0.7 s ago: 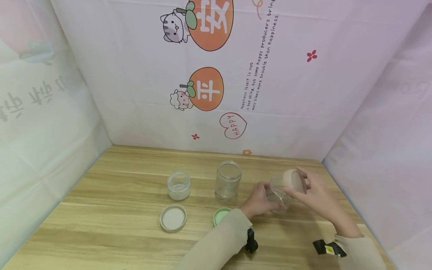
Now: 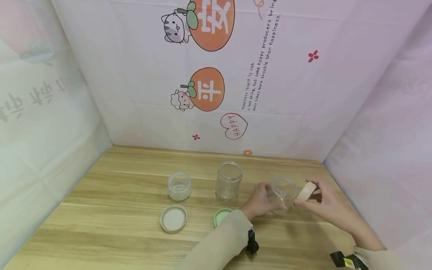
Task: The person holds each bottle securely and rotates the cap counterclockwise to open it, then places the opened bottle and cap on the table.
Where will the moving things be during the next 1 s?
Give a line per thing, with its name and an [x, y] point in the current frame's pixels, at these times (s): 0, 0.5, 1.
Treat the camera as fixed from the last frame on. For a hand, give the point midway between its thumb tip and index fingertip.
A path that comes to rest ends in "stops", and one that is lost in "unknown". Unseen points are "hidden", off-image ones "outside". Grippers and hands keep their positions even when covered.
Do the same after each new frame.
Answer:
beige round jar lid: [306, 194] [305, 218] [294, 230]
right hand: [306, 190] [312, 215] [302, 228]

